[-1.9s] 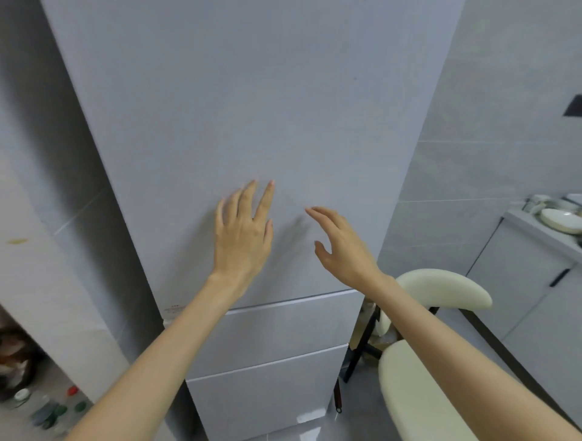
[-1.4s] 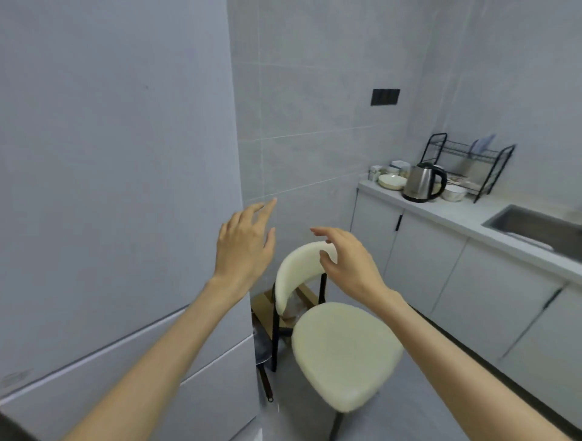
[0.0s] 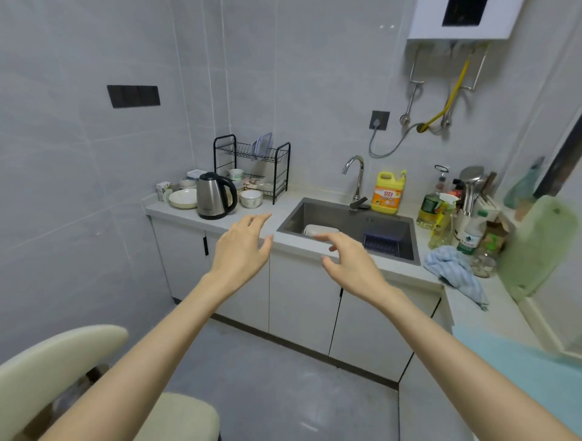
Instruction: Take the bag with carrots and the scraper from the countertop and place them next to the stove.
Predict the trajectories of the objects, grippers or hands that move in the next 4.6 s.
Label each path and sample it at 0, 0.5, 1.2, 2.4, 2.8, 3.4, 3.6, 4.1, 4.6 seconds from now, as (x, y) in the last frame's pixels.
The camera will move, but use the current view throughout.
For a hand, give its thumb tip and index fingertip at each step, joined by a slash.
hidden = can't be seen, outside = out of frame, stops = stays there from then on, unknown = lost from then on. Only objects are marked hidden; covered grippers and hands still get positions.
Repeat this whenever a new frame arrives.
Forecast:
clear plastic bag with orange patch: hidden hidden (242, 154) (233, 181) (240, 175) (242, 167) (243, 163) (258, 166) (299, 202)
cream plastic scraper: hidden hidden (267, 184) (267, 184) (267, 184) (266, 180) (263, 182) (275, 188) (309, 220)
left hand: (270, 232)/(268, 208) (258, 186)/(257, 174) (233, 158)/(234, 154) (238, 186)/(244, 181) (235, 174)/(241, 174) (236, 164)/(240, 166) (240, 160)/(237, 163) (259, 162)/(255, 163) (299, 195)/(300, 197)
right hand: (324, 256)/(314, 235) (296, 194)/(289, 183) (263, 170)/(258, 164) (255, 181)/(255, 178) (260, 182)/(260, 180) (265, 176)/(267, 174) (267, 179)/(269, 173) (278, 178)/(278, 177) (315, 198)/(316, 201)

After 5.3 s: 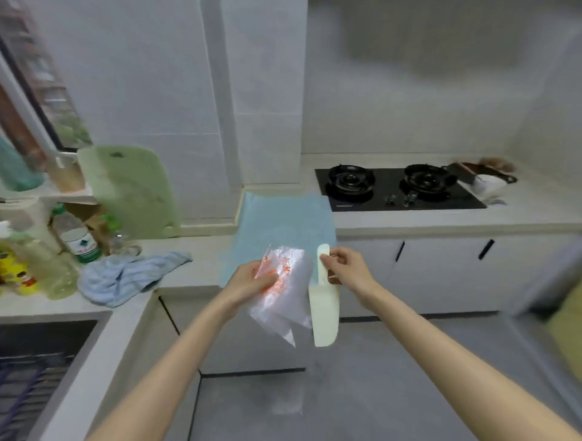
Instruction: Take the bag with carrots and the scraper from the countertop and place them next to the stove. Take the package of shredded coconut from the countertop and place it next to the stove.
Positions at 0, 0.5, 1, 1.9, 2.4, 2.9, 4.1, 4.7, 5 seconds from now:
clear plastic bag with orange patch: (283, 291) (404, 228) (488, 201) (533, 196) (531, 196) (529, 196) hidden hidden hidden
cream plastic scraper: (324, 302) (435, 234) (519, 206) (565, 193) (552, 198) (543, 201) hidden hidden hidden
left hand: (279, 277)/(275, 277) (404, 217)/(404, 220) (486, 196)/(488, 196) (529, 194)/(529, 196) unknown
right hand: (323, 257)/(323, 261) (442, 205)/(441, 208) (529, 185)/(527, 188) (563, 181)/(563, 184) (544, 189)/(544, 191) (532, 187)/(529, 187) (456, 218)/(452, 220) (370, 339)/(364, 347) outside

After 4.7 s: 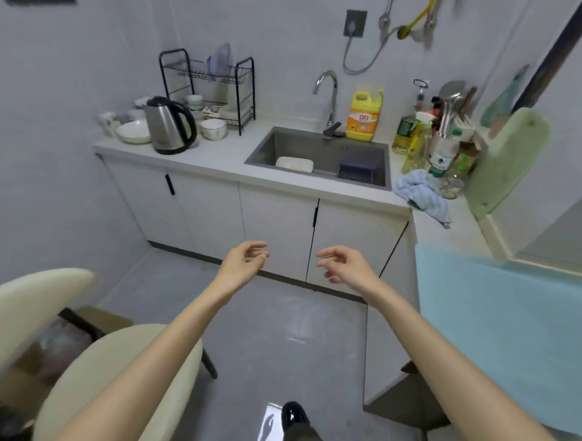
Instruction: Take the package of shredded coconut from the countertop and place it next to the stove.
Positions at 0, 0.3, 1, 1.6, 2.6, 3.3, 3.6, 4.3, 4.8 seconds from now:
full shredded coconut packet: hidden (216, 111) (216, 111) (216, 111) (216, 111) (215, 112) (211, 105) (201, 90) (204, 83)
folded coconut packet with blue clip: hidden hidden (204, 108) (204, 108) (202, 103) (207, 110) (203, 104) (188, 90) (190, 79)
left hand: (262, 255)/(268, 245) (232, 179)/(235, 173) (181, 116)/(185, 114) (184, 77)/(187, 75) (201, 103)/(201, 103) (210, 114)/(209, 114) (205, 104)/(203, 104) (192, 90)/(195, 90) (192, 80)/(197, 78)
right hand: (322, 263)/(317, 257) (282, 194)/(278, 192) (216, 127)/(212, 126) (207, 98)/(204, 97) (210, 99)/(208, 97) (215, 111)/(218, 106) (214, 109)/(216, 104) (206, 94)/(212, 97) (210, 88)/(215, 90)

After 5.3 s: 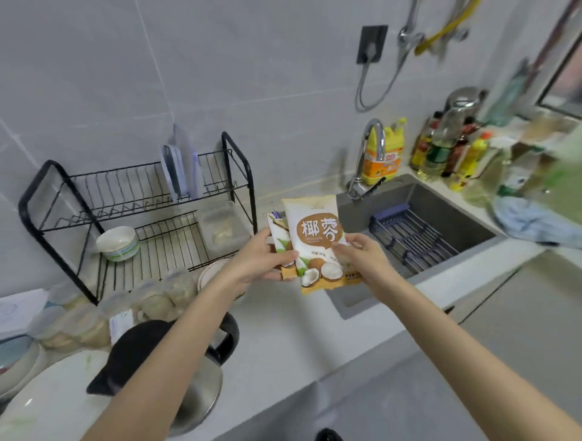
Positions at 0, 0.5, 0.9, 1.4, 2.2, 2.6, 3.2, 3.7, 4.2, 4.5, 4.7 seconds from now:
full shredded coconut packet: (320, 241) (532, 279) outside outside hidden hidden hidden hidden hidden hidden hidden
folded coconut packet with blue clip: (282, 241) (481, 260) outside outside hidden hidden hidden hidden hidden hidden hidden
left hand: (299, 257)/(292, 235) (502, 280)/(492, 256) outside outside unknown
right hand: (331, 244)/(333, 242) (542, 283)/(544, 284) outside outside unknown

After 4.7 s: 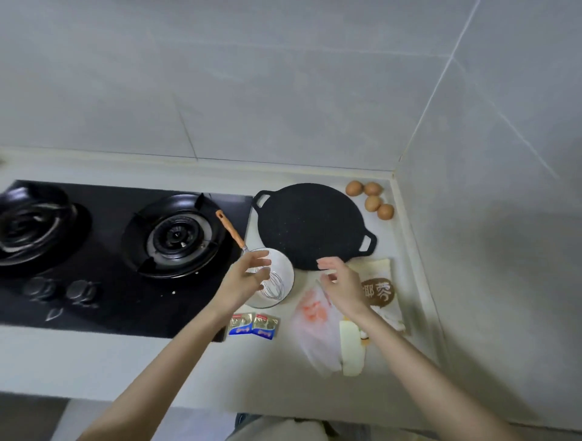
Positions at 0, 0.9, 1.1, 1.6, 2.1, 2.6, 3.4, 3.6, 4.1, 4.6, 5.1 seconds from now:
clear plastic bag with orange patch: (317, 327) (317, 327) (317, 327) (317, 327) (317, 327) (317, 327) (317, 327) (317, 327) (311, 327) (321, 326) (304, 333)
white bowl with orange-handled whisk: (268, 277) (255, 274) (255, 274) (260, 273) (256, 268) (252, 265) stops
pair of small blue and gold butter packets: (254, 326) (254, 326) (254, 326) (254, 326) (254, 326) (254, 326) (246, 330) (239, 338) (224, 338) (243, 337) (243, 337)
left hand: (267, 269)/(270, 254) (233, 283)/(237, 272) (245, 281)/(233, 255) (273, 304)/(247, 243) (260, 300)/(250, 236) (260, 305)/(254, 245) (240, 334)/(242, 310) (234, 342)/(238, 316) (277, 337)/(274, 312) (308, 308)/(308, 305) (300, 309)/(297, 303)
right hand: (326, 275)/(319, 261) (277, 288)/(281, 275) (306, 266)/(302, 258) (306, 266)/(288, 247) (326, 269)/(304, 251) (316, 279)/(303, 263) (265, 341)/(258, 322) (260, 348)/(252, 328) (323, 315)/(317, 300) (347, 345)/(346, 314) (366, 358)/(360, 327)

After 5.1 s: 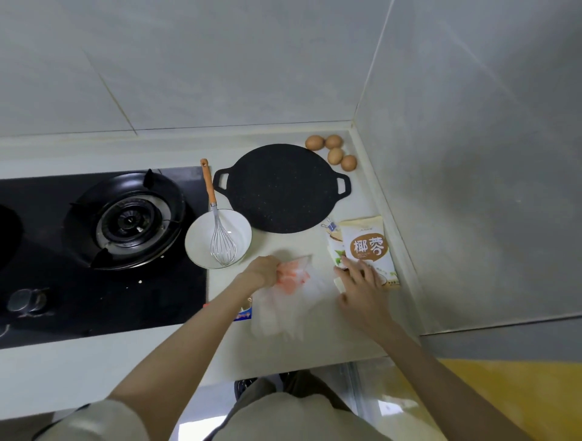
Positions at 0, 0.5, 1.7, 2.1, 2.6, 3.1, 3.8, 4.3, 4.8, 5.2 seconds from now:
clear plastic bag with orange patch: (287, 293) (295, 285) (314, 276) stops
cream plastic scraper: (342, 300) (342, 300) (342, 300) (342, 300) (342, 300) (345, 286) (377, 256) (363, 273) (360, 258) (394, 265)
full shredded coconut packet: (369, 250) (369, 250) (365, 251) (366, 249) (349, 220) (324, 219) (370, 235) (404, 223) stops
folded coconut packet with blue clip: (336, 246) (336, 246) (335, 248) (333, 246) (305, 215) (279, 213) (313, 228) (328, 231) (308, 230) (354, 258)
left hand: (279, 272)/(276, 267) (280, 283)/(279, 257) (345, 249)/(341, 245) (348, 242)/(340, 244) (318, 217)/(316, 215) (289, 211)/(287, 210) (325, 232)/(325, 231) (326, 226)/(324, 229) (298, 219)/(297, 224) (345, 255)/(342, 256)
right hand: (348, 303)/(339, 277) (322, 285)/(316, 264) (358, 277)/(371, 253) (360, 271)/(363, 254) (372, 271)/(373, 264) (337, 295)/(360, 275) (392, 252)/(389, 261) (379, 265)/(375, 262) (377, 254)/(371, 249) (413, 259)/(411, 255)

